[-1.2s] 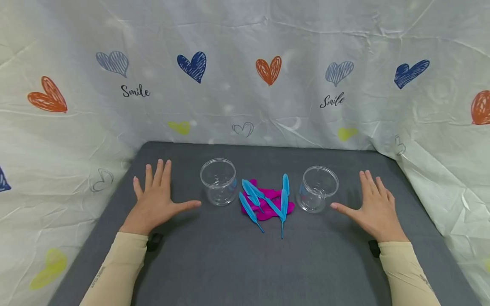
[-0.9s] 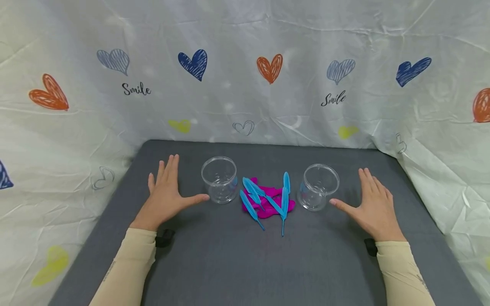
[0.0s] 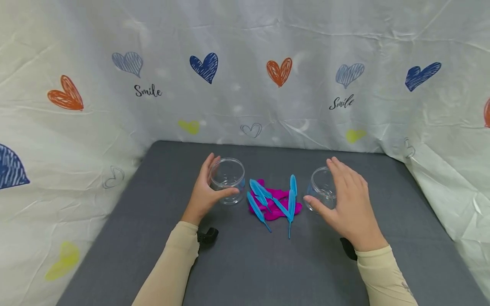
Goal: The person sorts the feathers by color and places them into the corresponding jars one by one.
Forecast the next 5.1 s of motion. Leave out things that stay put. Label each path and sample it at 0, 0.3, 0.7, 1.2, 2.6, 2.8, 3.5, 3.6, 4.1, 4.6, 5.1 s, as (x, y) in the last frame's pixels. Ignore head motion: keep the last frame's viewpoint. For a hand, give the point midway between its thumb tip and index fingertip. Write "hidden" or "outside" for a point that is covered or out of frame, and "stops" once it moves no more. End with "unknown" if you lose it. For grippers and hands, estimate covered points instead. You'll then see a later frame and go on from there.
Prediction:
blue feather: (256, 209) (256, 209) (256, 209) (256, 207) (263, 191) (264, 182) (242, 169) (240, 168) (232, 170) (227, 179) (226, 185)
right hand: (300, 179) (267, 194) (250, 212) (248, 224) (265, 208) (268, 199) (245, 173) (243, 172) (227, 170) (220, 172) (223, 172)

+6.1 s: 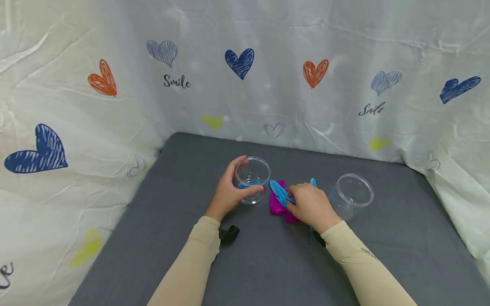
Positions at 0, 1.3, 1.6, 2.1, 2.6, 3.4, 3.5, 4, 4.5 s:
blue feather: (278, 195) (278, 197) (281, 192) (285, 188) (291, 174) (271, 166) (269, 165) (260, 167) (251, 172)
right hand: (274, 199) (279, 211) (283, 208) (292, 203) (298, 187) (280, 172) (278, 171) (264, 167) (251, 170)

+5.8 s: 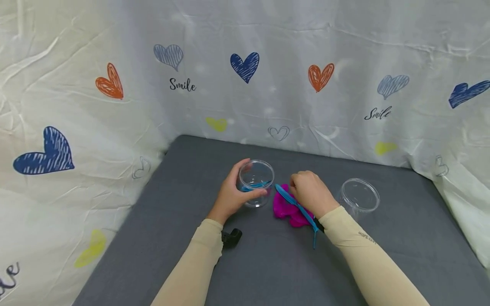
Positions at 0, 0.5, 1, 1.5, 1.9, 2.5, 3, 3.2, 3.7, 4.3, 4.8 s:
blue feather: (286, 195) (285, 194) (288, 193) (286, 194) (286, 189) (288, 179) (289, 175) (285, 171) (266, 172) (259, 174) (258, 181)
right hand: (280, 188) (280, 199) (283, 204) (286, 204) (288, 200) (288, 192) (290, 186) (288, 181) (273, 176) (260, 173) (256, 173)

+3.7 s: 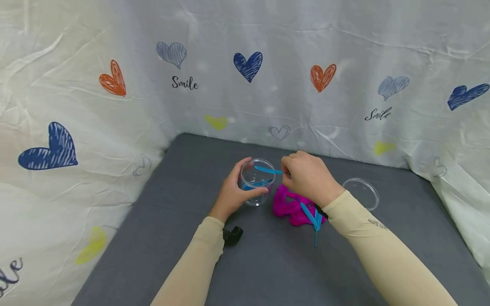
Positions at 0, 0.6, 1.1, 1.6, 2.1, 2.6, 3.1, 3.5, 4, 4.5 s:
blue feather: (268, 171) (261, 173) (259, 180) stops
blue feather: (309, 213) (309, 213) (309, 213) (309, 213) (309, 213) hidden hidden hidden (307, 212) (292, 187)
right hand: (274, 175) (262, 172) (258, 172) (276, 177) (286, 194) (287, 199) (289, 201) (288, 202) (280, 192) (269, 171)

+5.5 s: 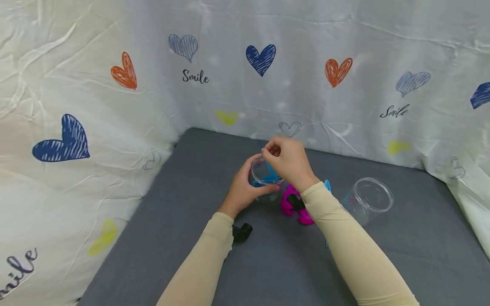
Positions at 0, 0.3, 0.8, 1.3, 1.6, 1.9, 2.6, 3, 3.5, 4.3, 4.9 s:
blue feather: (272, 172) (268, 177) (265, 195) stops
blue feather: (333, 218) (333, 218) (333, 218) (333, 218) (333, 218) (333, 218) (333, 213) (332, 216) (338, 215) (311, 201) (297, 172)
right hand: (249, 152) (249, 161) (268, 169) (299, 193) (309, 211) (313, 224) (317, 232) (322, 236) (329, 236) (309, 217) (303, 187)

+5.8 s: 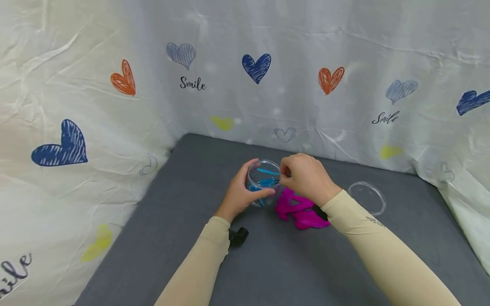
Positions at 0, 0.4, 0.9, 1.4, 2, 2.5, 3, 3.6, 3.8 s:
blue feather: (269, 173) (264, 175) (263, 184) stops
right hand: (270, 177) (263, 178) (259, 176) (276, 174) (297, 196) (308, 204) (310, 210) (313, 209) (314, 209)

